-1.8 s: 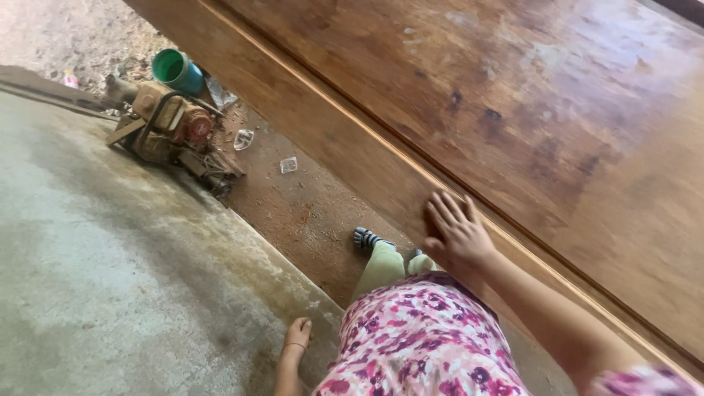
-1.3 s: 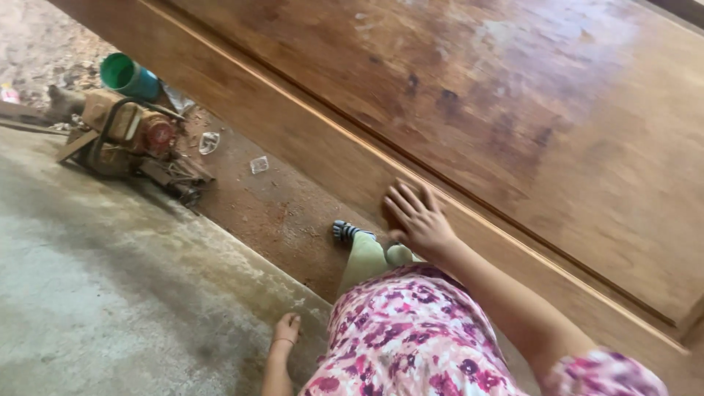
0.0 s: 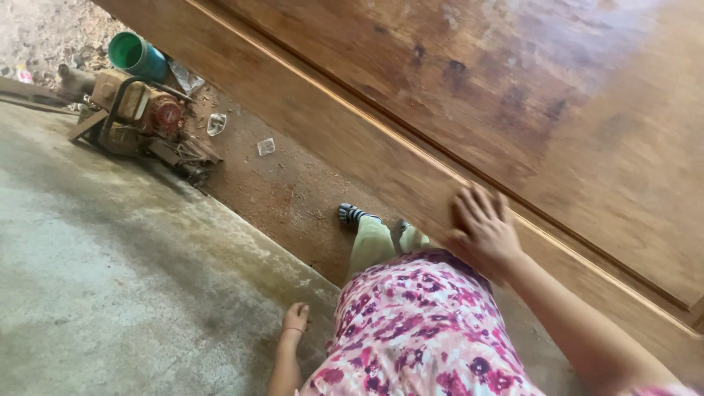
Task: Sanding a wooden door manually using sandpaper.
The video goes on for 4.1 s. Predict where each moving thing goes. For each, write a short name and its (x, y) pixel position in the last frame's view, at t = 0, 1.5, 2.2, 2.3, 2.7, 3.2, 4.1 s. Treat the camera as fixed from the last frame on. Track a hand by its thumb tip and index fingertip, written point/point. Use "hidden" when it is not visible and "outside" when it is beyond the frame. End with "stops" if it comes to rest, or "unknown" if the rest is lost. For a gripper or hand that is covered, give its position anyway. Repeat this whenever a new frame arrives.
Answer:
folded sandpaper piece: (462, 211) (400, 155) (399, 112) (407, 101) (404, 97) (496, 31) (585, 54)
left hand: (309, 302)/(310, 300) (310, 306)/(311, 306) (326, 311)/(327, 311) (326, 308)/(327, 308) (317, 292)/(318, 291) (319, 298)/(320, 297) (321, 303)/(321, 302)
right hand: (448, 234)/(456, 196) (415, 176)/(432, 157) (417, 91)/(419, 89) (428, 93)/(431, 89) (421, 94)/(427, 91) (513, 56)/(523, 52) (575, 98)/(581, 102)

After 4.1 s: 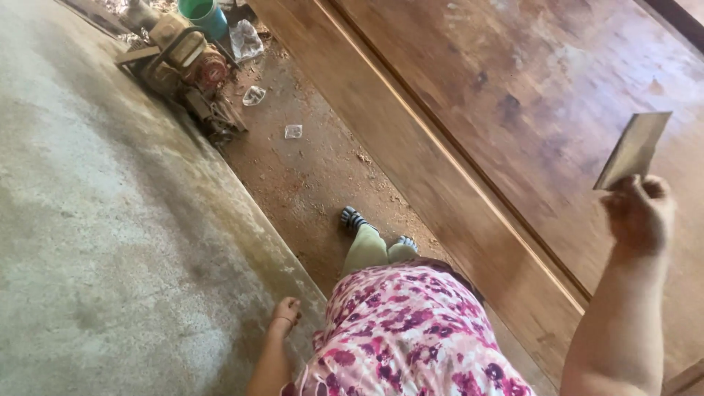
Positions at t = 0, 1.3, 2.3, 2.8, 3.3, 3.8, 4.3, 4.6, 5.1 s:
folded sandpaper piece: (632, 150) (472, 239) (493, 247) (396, 122) (529, 298) (418, 149) (571, 377) (479, 274) (490, 269)
left hand: (303, 297)/(302, 297) (297, 285)/(296, 285) (291, 270)/(291, 271) (292, 274)/(292, 272) (290, 269)/(290, 268) (301, 273)/(300, 271) (307, 242)/(307, 242) (313, 202)/(316, 196) (349, 146)/(358, 122)
right hand: (612, 185)/(616, 190) (460, 258)/(465, 227) (479, 260)/(490, 228) (386, 145)/(397, 118) (506, 308)/(529, 275) (400, 172)/(416, 140) (562, 358)/(595, 351) (484, 261)/(514, 259) (471, 249)/(499, 247)

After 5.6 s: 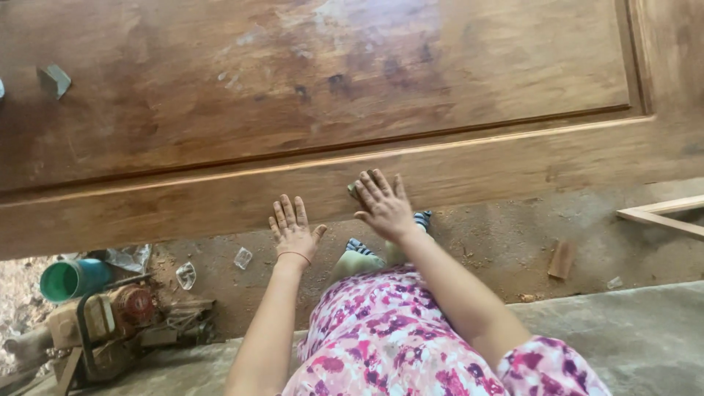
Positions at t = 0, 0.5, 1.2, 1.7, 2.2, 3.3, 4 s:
folded sandpaper piece: (360, 192) (559, 168) (616, 162) (565, 143) (537, 141) (439, 155) (453, 150)
left hand: (325, 226)/(295, 196) (341, 196)/(313, 177) (461, 159)/(467, 147) (429, 163)/(421, 151) (310, 174)/(280, 180) stops
right hand: (360, 209)/(366, 177) (545, 172)/(575, 141) (603, 170)/(629, 142) (573, 160)/(562, 127) (555, 144)/(532, 137) (456, 151)/(441, 150) (473, 148)/(455, 145)

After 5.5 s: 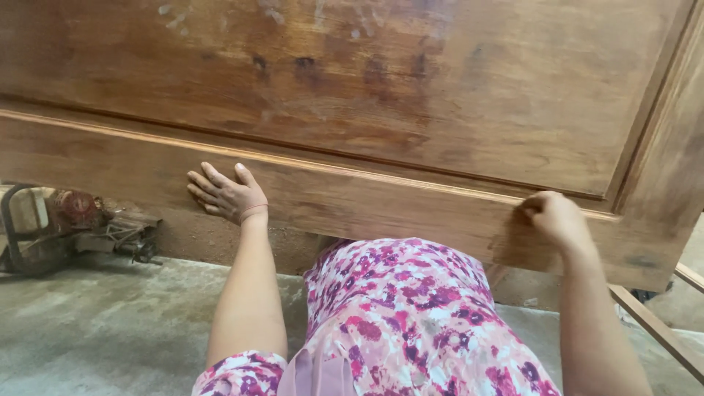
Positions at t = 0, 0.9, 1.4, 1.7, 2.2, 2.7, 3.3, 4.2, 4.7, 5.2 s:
folded sandpaper piece: (529, 206) (577, 198) (571, 198) (513, 191) (418, 178) (414, 184) (444, 181) (524, 194) (334, 162) (557, 191)
right hand: (531, 210)/(528, 201) (572, 196)/(586, 191) (563, 196)/(576, 195) (514, 183)/(520, 187) (427, 174)/(429, 173) (423, 178)/(425, 176) (443, 177)/(441, 174) (521, 189)/(524, 195) (347, 155)/(346, 155) (554, 188)/(556, 193)

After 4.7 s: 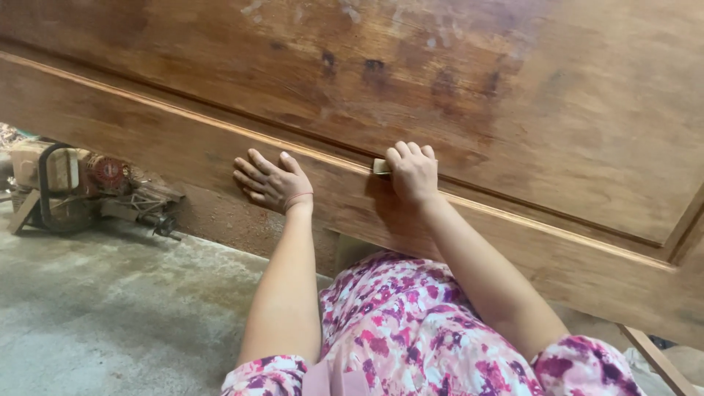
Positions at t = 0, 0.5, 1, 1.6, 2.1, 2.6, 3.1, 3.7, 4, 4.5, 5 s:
folded sandpaper piece: (383, 167) (605, 231) (579, 234) (441, 188) (440, 177) (210, 123) (308, 139) (134, 100) (187, 113) (114, 93) (261, 129)
left hand: (282, 154)/(248, 150) (281, 152)/(247, 148) (280, 152)/(246, 148) (275, 151)/(242, 147) (291, 173)/(267, 144) (245, 179)/(235, 146) (193, 149)/(171, 117) (161, 151)/(146, 116) (102, 119)/(76, 88) (94, 102)/(74, 76) (94, 103)/(74, 77)
right hand: (397, 162)/(396, 162) (602, 227)/(604, 233) (592, 229)/(589, 232) (456, 181)/(454, 185) (444, 171)/(447, 174) (220, 112)/(220, 114) (318, 134)/(311, 131) (144, 92)/(144, 93) (193, 105)/(193, 108) (127, 87)/(126, 88) (267, 122)/(261, 129)

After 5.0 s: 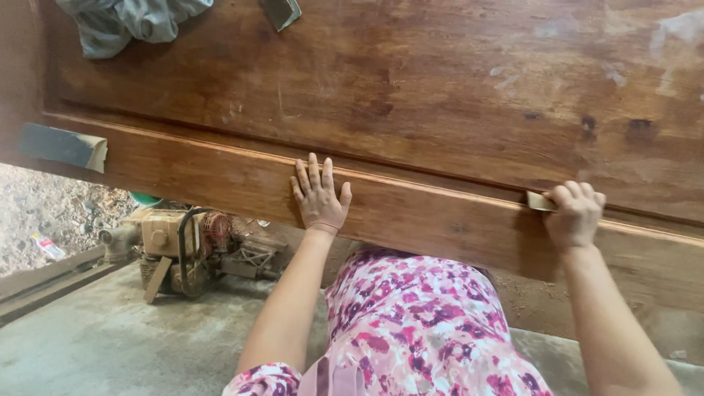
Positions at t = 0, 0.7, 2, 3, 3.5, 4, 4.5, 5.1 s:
folded sandpaper piece: (541, 201) (440, 185) (445, 165) (400, 181) (488, 200) (562, 218) (509, 204) (563, 213)
left hand: (347, 183)/(325, 158) (350, 185)/(330, 160) (350, 183)/(329, 160) (349, 183)/(327, 159) (347, 183)/(326, 159) (347, 184)/(329, 161) (477, 222)/(476, 194) (492, 215)/(470, 183)
right hand: (546, 193)/(545, 202) (458, 196)/(448, 183) (463, 170)/(456, 166) (400, 189)/(388, 174) (497, 200)/(489, 196) (564, 212)/(552, 211) (532, 210)/(520, 201) (592, 220)/(576, 211)

